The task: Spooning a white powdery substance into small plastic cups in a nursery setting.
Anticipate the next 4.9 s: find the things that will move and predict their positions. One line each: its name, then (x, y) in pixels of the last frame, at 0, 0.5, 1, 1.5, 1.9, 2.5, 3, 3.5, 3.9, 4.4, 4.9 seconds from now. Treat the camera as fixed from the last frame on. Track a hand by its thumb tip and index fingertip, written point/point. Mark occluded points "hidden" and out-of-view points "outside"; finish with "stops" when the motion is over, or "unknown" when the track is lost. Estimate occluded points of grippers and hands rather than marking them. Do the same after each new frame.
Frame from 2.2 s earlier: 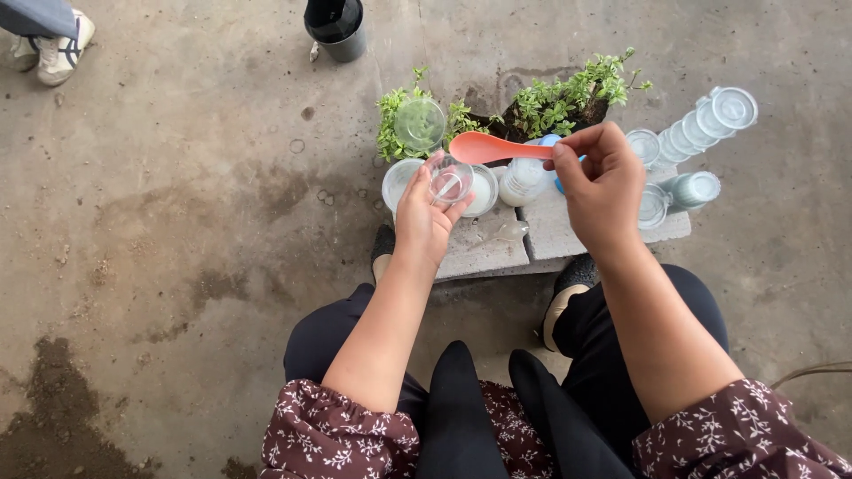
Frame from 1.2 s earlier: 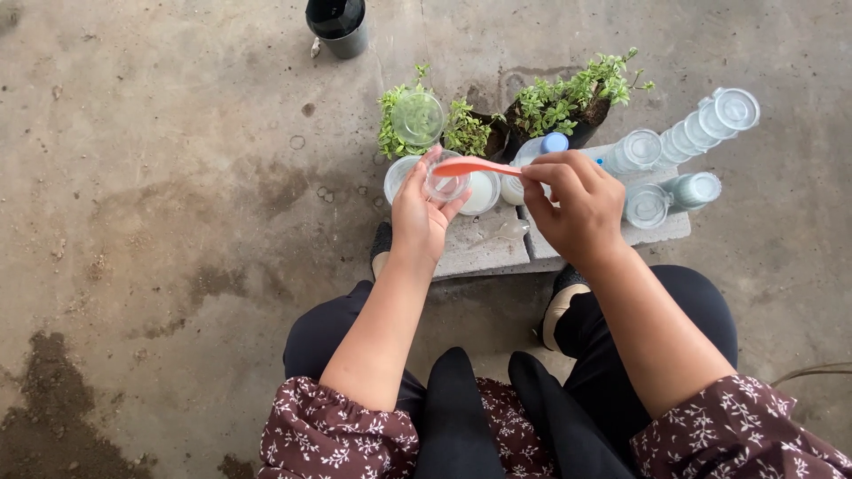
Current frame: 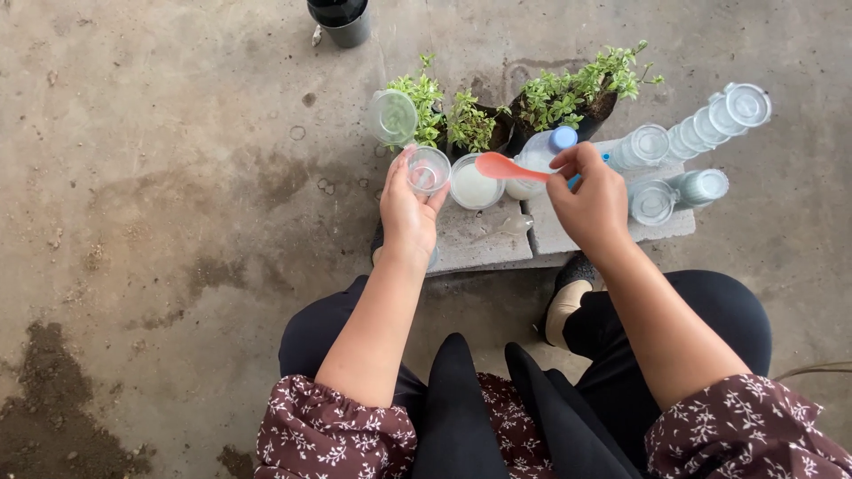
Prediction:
orange plastic spoon: (511, 169) (515, 132) (497, 148) (492, 153) (509, 170) (501, 179) (517, 133) (499, 139) (499, 137) (495, 180) (505, 169)
small clear plastic cup with hinged lid: (426, 170) (461, 165) (466, 159) (457, 162) (423, 157) (431, 159) (456, 160) (460, 159) (449, 157) (427, 158) (430, 159)
left hand: (399, 162)/(407, 147) (433, 153)/(444, 145) (436, 144)/(452, 137) (427, 146)/(440, 136) (393, 145)/(404, 135) (407, 148)/(413, 135) (433, 151)/(443, 138) (435, 148)/(446, 133) (425, 149)/(436, 134) (403, 151)/(411, 136) (406, 150)/(415, 135)
right hand: (560, 182)/(558, 169) (583, 158)/(583, 145) (557, 158)/(544, 156) (556, 151)/(544, 155) (544, 173)/(541, 164) (541, 183)/(539, 178) (585, 154)/(575, 144) (569, 142)/(552, 144) (564, 144)/(549, 145) (521, 183)/(519, 179) (549, 171)/(540, 168)

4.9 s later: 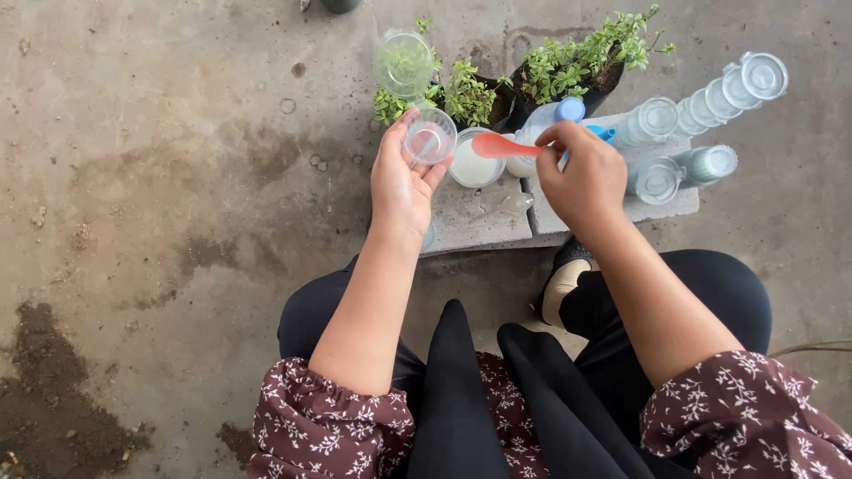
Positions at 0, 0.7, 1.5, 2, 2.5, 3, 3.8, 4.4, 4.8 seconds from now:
orange plastic spoon: (506, 148) (487, 115) (515, 108) (501, 166) (552, 89) (521, 85) (497, 158) (511, 136) (524, 94)
small clear plastic cup with hinged lid: (427, 137) (454, 130) (422, 119) (425, 126) (463, 123) (476, 111) (422, 122) (426, 124) (460, 124)
left hand: (402, 128)/(412, 112) (425, 115)/(437, 102) (393, 112)/(405, 96) (394, 117)/(405, 101) (435, 111)/(443, 98) (446, 97)/(454, 81) (392, 111)/(399, 97) (398, 115)/(408, 99) (433, 113)/(446, 97)
right hand: (552, 151)/(543, 147) (556, 120)/(534, 118) (571, 128)/(568, 112) (532, 167)/(530, 148) (621, 113)/(625, 83) (602, 93)/(597, 74) (526, 154)/(524, 132) (563, 142)/(555, 122) (595, 113)/(595, 94)

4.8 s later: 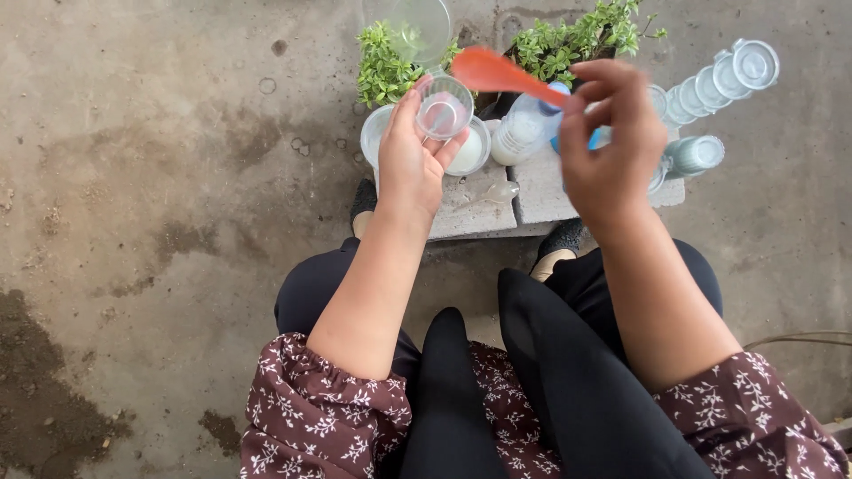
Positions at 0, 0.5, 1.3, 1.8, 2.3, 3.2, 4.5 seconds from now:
orange plastic spoon: (507, 77) (498, 91) (503, 106) (473, 157) (497, 120) (490, 104) (480, 148)
small clear plastic cup with hinged lid: (442, 108) (453, 106) (410, 107) (401, 107) (407, 112) (456, 112) (437, 110)
left hand: (413, 95)/(427, 79) (425, 91)/(438, 75) (380, 95)/(394, 79) (369, 92)/(385, 80) (378, 96)/(390, 83) (429, 94)/(444, 82) (414, 88)/(426, 84)
right hand: (581, 100)/(581, 79) (563, 99)/(559, 87) (565, 113)/(558, 107) (504, 155)/(499, 152) (558, 128)/(540, 125) (559, 107)/(544, 105) (499, 147)/(499, 144)

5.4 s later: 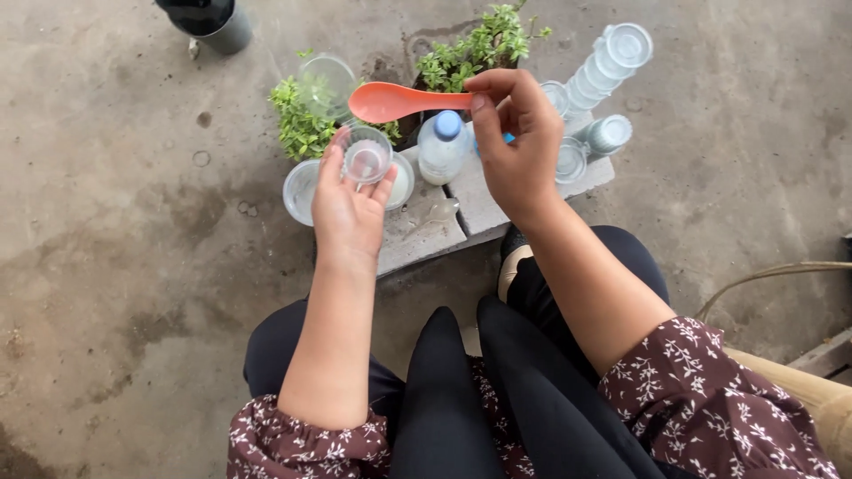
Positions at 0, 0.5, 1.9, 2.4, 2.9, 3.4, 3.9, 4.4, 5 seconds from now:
orange plastic spoon: (407, 101) (386, 132) (400, 181) (403, 126) (379, 148) (405, 168) (401, 176) (385, 141) (382, 135)
small clear plastic cup with hinged lid: (365, 156) (364, 153) (309, 165) (351, 167) (363, 166) (323, 171) (322, 171) (349, 164) (337, 166)
left hand: (335, 150)/(345, 132) (334, 147)/(344, 128) (274, 159)/(283, 143) (320, 158)/(330, 145) (329, 154)/(343, 139) (290, 163)/(299, 149) (287, 161)/(297, 147) (314, 154)/(329, 139) (304, 156)/(312, 139)
right hand: (479, 96)/(470, 88) (448, 109)/(434, 108) (437, 180)/(430, 169) (472, 133)/(462, 126) (448, 142)/(431, 146) (441, 165)/(432, 154) (440, 170)/(430, 160) (442, 151)/(418, 138) (452, 141)/(437, 127)

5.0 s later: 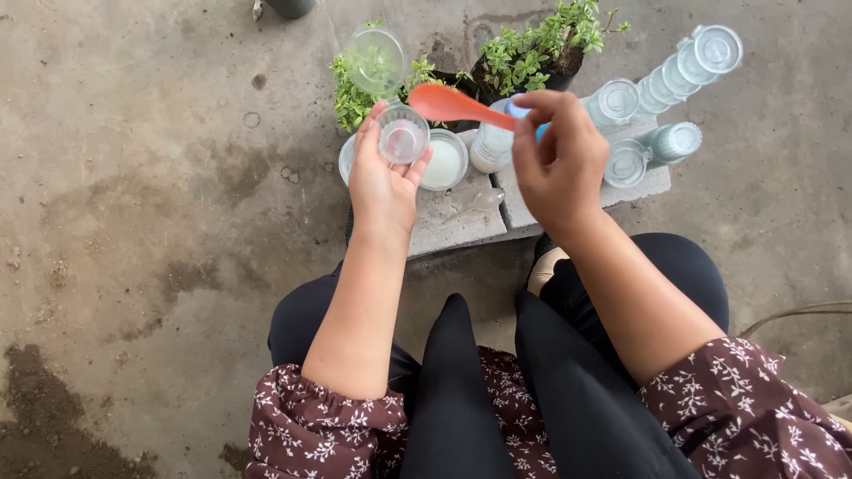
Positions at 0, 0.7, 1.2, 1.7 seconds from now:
orange plastic spoon: (461, 108) (458, 158) (475, 111) (450, 120)
small clear plastic cup with hinged lid: (401, 136) (382, 134) (393, 138) (411, 136)
left hand: (372, 122)/(380, 106) (350, 125)/(360, 110) (363, 128)/(374, 113) (381, 126)/(392, 110)
right hand: (530, 123)/(520, 106) (495, 155)/(487, 135) (537, 122)/(529, 98) (505, 132)/(496, 113)

